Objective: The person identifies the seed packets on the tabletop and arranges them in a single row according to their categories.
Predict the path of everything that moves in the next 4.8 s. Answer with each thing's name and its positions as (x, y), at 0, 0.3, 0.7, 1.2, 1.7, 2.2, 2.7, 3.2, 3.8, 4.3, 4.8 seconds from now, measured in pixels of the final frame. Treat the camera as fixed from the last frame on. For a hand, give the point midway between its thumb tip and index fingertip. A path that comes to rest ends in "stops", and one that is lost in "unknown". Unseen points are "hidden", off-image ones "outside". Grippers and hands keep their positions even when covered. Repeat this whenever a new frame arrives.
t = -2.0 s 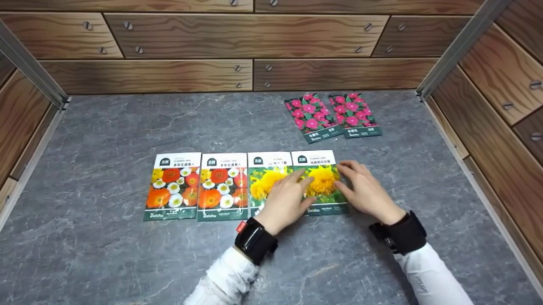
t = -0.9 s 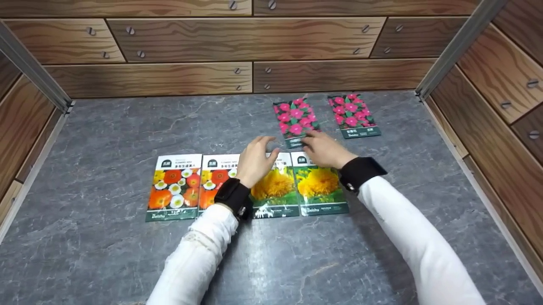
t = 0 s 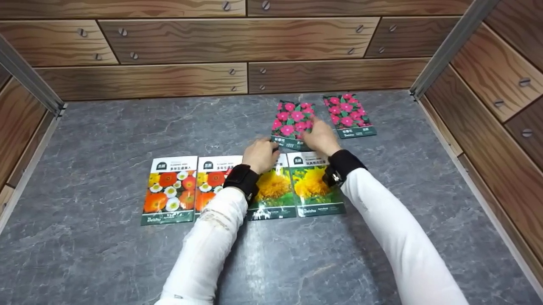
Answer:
pink flower seed packet: (293, 125) (291, 113) (289, 119) (298, 137) (301, 141) (317, 144) (345, 152) (359, 162) (361, 171) (360, 175) (360, 178)
left hand: (288, 153) (287, 146) (276, 132) (281, 151) (286, 159) (302, 163) (342, 185) (356, 195) (356, 203) stops
right hand: (314, 129) (313, 123) (315, 133) (325, 150) (330, 150) (346, 151) (372, 157) (384, 167) (385, 173) (384, 177) (382, 183)

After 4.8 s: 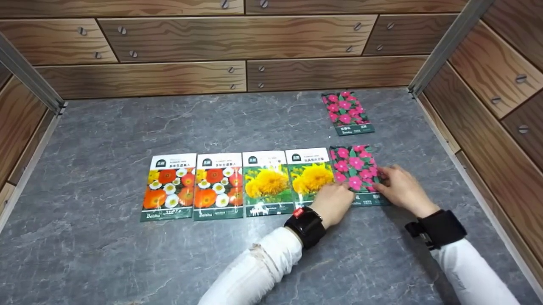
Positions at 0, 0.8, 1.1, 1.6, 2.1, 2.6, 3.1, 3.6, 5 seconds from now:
pink flower seed packet: (347, 113) (347, 113) (347, 113) (342, 112) (301, 118) (287, 120) (287, 116) (293, 107) (329, 153)
left hand: (351, 202) (343, 177) (324, 169) (300, 161) (287, 151) (287, 144) (293, 150) (287, 134) (314, 172)
right hand: (380, 179) (373, 161) (364, 144) (353, 137) (320, 142) (313, 132) (316, 124) (321, 125) (356, 154)

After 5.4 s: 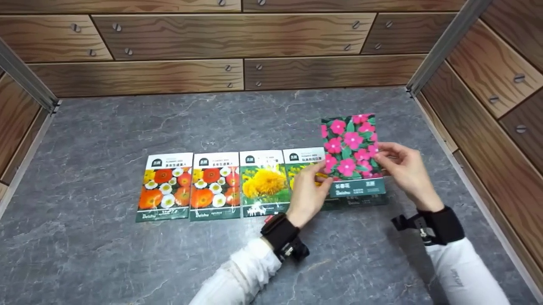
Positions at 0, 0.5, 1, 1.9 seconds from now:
pink flower seed packet: (352, 156) (380, 158) (396, 164) (400, 168)
left hand: (335, 173) (373, 190) (391, 195) (393, 204)
right hand: (380, 156) (404, 158) (419, 161) (422, 165)

